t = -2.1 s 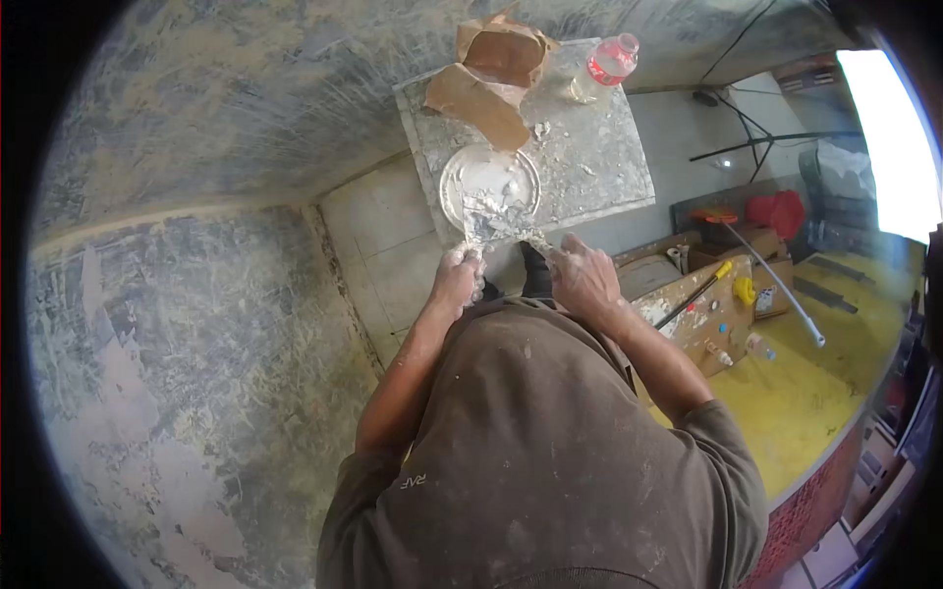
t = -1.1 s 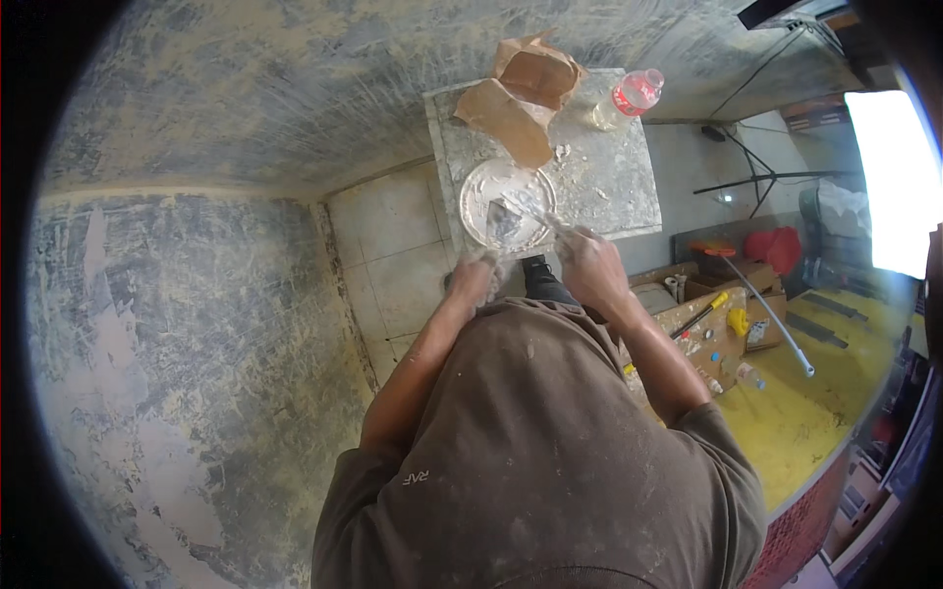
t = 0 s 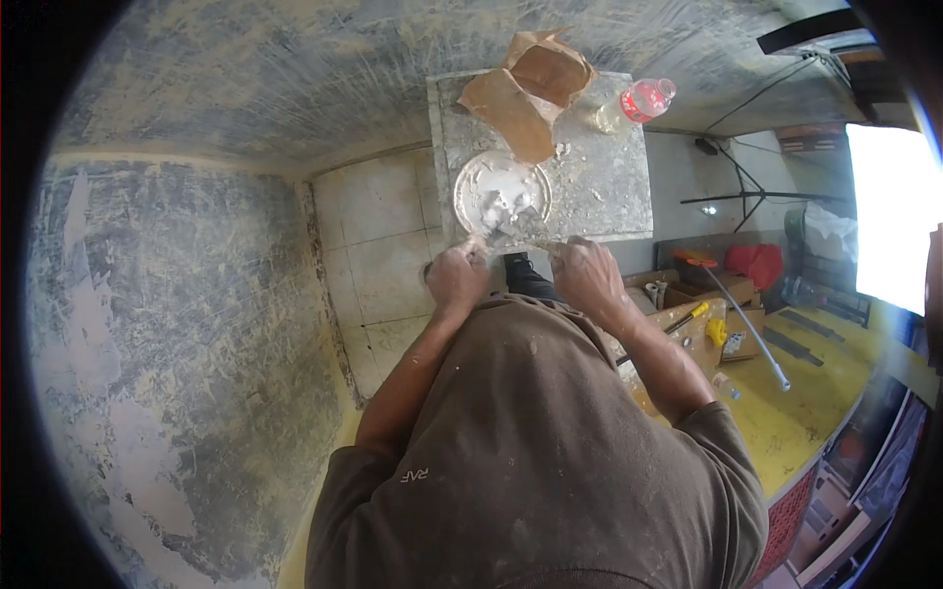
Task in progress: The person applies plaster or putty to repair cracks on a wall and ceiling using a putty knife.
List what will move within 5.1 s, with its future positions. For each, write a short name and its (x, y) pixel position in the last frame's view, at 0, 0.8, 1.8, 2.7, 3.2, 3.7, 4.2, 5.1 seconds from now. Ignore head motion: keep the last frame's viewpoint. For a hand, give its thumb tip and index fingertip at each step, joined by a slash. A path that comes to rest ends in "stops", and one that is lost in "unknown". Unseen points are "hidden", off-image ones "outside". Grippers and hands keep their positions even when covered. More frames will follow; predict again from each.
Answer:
putty knife with wide blade: (482, 237) (471, 237) (493, 227) (477, 234) (475, 239) (464, 226) (483, 239) (536, 243)
putty knife with pale handle: (542, 244) (528, 214) (539, 247) (623, 208) (597, 226) (571, 208) (615, 184) (609, 208)
left hand: (480, 251)/(473, 245) (465, 251)/(455, 240) (489, 232)/(493, 249) (467, 246)/(479, 252) (475, 253)/(465, 245) (463, 246)/(447, 229) (481, 257)/(479, 248) (456, 217)/(452, 216)
right hand: (560, 254)/(556, 254) (557, 219)/(552, 218) (563, 242)/(554, 239) (569, 217)/(556, 207) (577, 243)/(576, 246) (559, 224)/(561, 222) (600, 207)/(604, 186) (557, 269)/(554, 265)

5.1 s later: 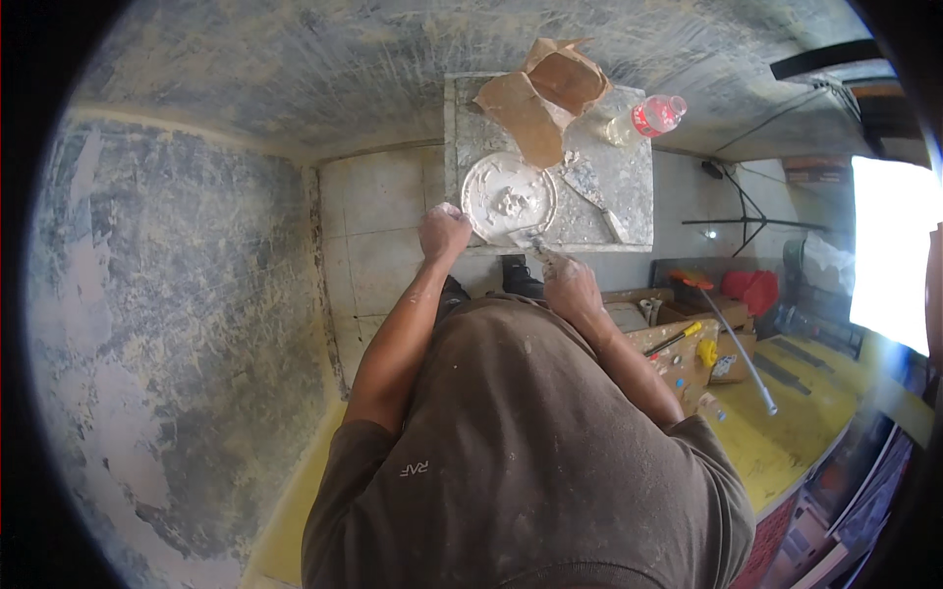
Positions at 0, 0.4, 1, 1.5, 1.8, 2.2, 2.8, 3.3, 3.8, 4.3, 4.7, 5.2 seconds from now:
round white plastic lid with putty: (508, 197) (505, 210) (503, 222) (496, 226) (501, 230) (522, 231) (510, 224) (515, 211) (517, 215) (518, 210) (508, 201) (534, 210)
putty knife with wide blade: (538, 247) (529, 254) (533, 241) (547, 235) (557, 217) (559, 200) (580, 201) (533, 229) (538, 223) (540, 208) (566, 205) (569, 206)
left hand: (462, 216)/(458, 214) (467, 233)/(467, 228) (474, 248)/(484, 242) (457, 243)/(472, 226) (460, 251)/(473, 228) (471, 250)/(484, 221) (448, 248)/(477, 214) (457, 249)/(478, 215) (465, 251)/(488, 219) (466, 247)/(485, 214) (458, 245)/(472, 205) (485, 252)/(499, 213)
right hand: (557, 275)/(554, 271) (541, 284)/(539, 268) (547, 265)/(537, 253) (566, 252)/(567, 251) (584, 225)/(582, 222) (590, 204)/(586, 200) (620, 203)/(613, 194) (562, 252)/(560, 252) (567, 242)/(562, 241) (570, 216)/(570, 219) (616, 222)/(596, 211) (604, 219)/(602, 225)

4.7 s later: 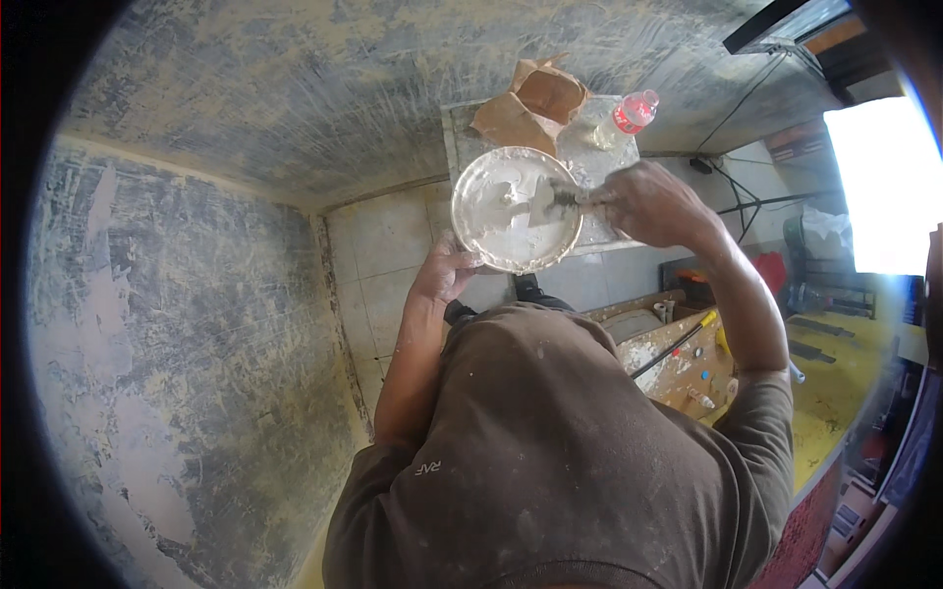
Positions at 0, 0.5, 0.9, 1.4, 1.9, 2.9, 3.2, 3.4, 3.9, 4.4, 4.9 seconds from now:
round white plastic lid with putty: (516, 209) (540, 213) (539, 214) (541, 220) (532, 217) (527, 204) (524, 200) (525, 201) (522, 195) (516, 194) (509, 184)
putty knife with wide blade: (569, 199) (571, 198) (552, 203) (549, 198) (549, 211) (534, 169) (517, 185) (524, 168) (519, 169) (513, 171) (508, 160)
left hand: (475, 254)/(483, 219) (501, 256)/(509, 221) (499, 263)/(508, 228) (505, 268)/(513, 228) (503, 266)/(508, 228) (505, 250)/(506, 210) (500, 249)/(501, 212) (507, 246)/(508, 208) (502, 239)/(503, 202) (497, 237)/(498, 205) (490, 228)/(489, 196)
right hand: (615, 206)/(596, 201) (604, 203)/(603, 212) (592, 207)/(577, 210) (583, 205)/(589, 210) (579, 217)/(586, 224) (565, 184)/(570, 190) (549, 213)/(553, 216) (559, 190)/(562, 200) (553, 198)/(553, 196) (549, 199)/(553, 205) (541, 188)/(543, 186)

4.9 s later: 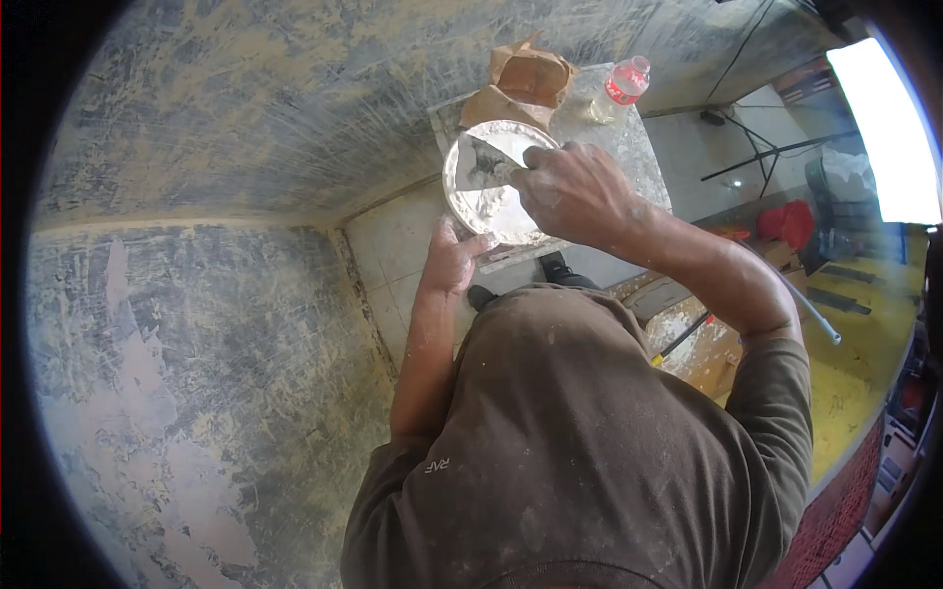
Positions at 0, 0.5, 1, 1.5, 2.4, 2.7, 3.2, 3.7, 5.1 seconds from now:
round white plastic lid with putty: (504, 184) (522, 199) (508, 195) (515, 194) (495, 177) (498, 169) (517, 170) (502, 166) (513, 195)
putty knife with wide blade: (492, 166) (497, 193) (507, 194) (510, 171) (519, 173) (531, 183) (525, 183) (535, 187) (533, 150)
left hand: (492, 234)/(487, 199) (506, 244)/(508, 224) (481, 234)/(486, 211) (486, 236)/(490, 209) (483, 228)/(484, 206) (488, 224)/(490, 201) (506, 223)/(504, 198) (503, 218)/(498, 195) (479, 250)/(481, 219)
right hand: (532, 189)/(535, 186) (544, 216)/(547, 215) (556, 199)/(547, 202) (548, 171)/(547, 174) (560, 181)/(532, 168) (570, 199)/(544, 193) (565, 189)/(546, 183) (569, 198)/(545, 188) (569, 143)/(560, 136)

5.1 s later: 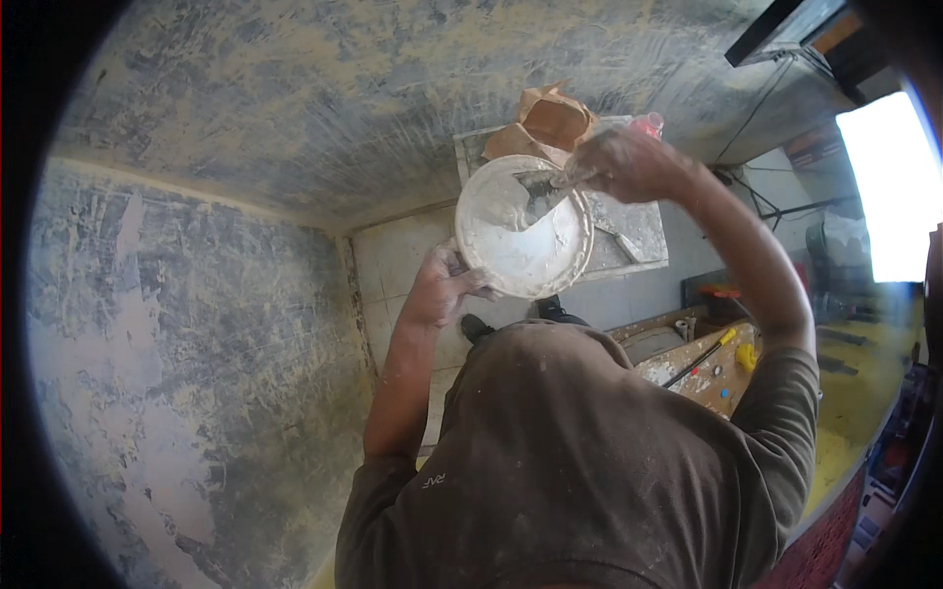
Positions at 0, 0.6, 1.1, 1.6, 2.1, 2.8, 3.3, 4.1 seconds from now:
round white plastic lid with putty: (525, 227) (505, 230) (516, 223) (515, 208) (508, 196) (520, 234) (507, 217) (533, 234)
putty knife with wide blade: (548, 188) (536, 217) (548, 218) (593, 222) (561, 213) (547, 205) (529, 219) (562, 248)
left hand: (487, 271)/(492, 244) (491, 270)/(485, 252) (502, 267)/(497, 251) (503, 260)/(503, 237) (508, 258)/(506, 233) (485, 272)/(491, 251) (491, 261)/(491, 243) (515, 253)/(485, 239)
right hand: (581, 186)/(574, 178) (557, 231)/(544, 214) (555, 233)/(545, 216) (614, 247)/(609, 230) (579, 245)/(576, 226) (578, 205)/(568, 195) (550, 234)/(536, 221) (572, 267)/(575, 254)

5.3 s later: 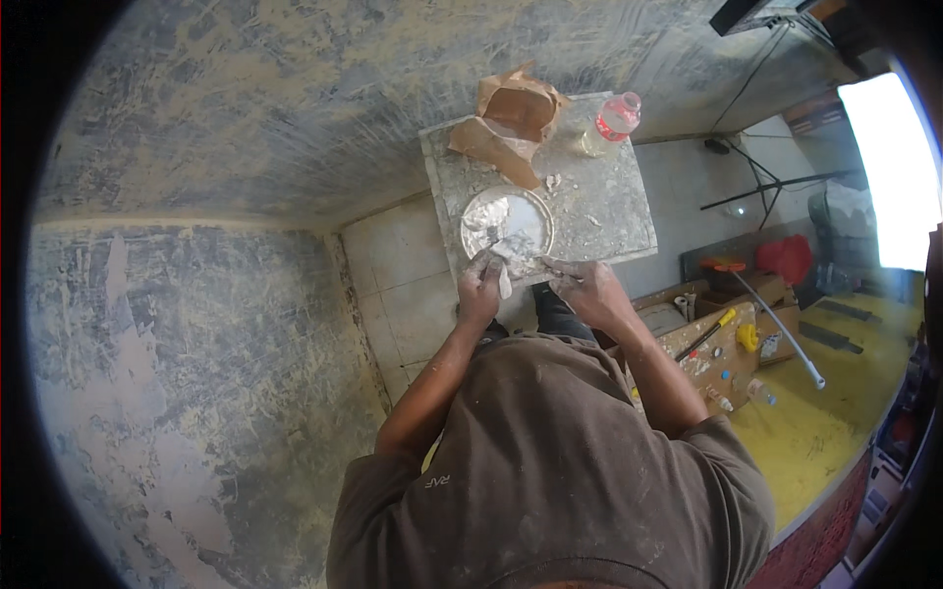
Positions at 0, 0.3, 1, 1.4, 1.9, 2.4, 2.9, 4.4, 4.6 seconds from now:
putty knife with wide blade: (494, 246) (483, 250) (482, 253) (481, 241) (450, 228) (454, 221) (490, 231) (492, 233) (483, 231)
putty knife with pale handle: (538, 264) (543, 261) (532, 271) (538, 262) (537, 268) (567, 259) (552, 263) (550, 254) (546, 253)
left hand: (494, 259)/(501, 256) (482, 257)/(484, 248) (483, 255)/(487, 244) (472, 243)/(479, 230) (414, 236)/(443, 214) (437, 233)/(452, 217) (496, 246)/(503, 242) (487, 247)/(482, 242) (470, 248)/(468, 233)
right hand: (564, 284)/(554, 262) (570, 274)/(559, 253) (520, 287)/(519, 255) (516, 278)/(513, 250) (526, 278)/(517, 251) (554, 273)/(553, 249) (537, 277)/(540, 253) (541, 266)/(546, 240) (538, 264)/(542, 239)

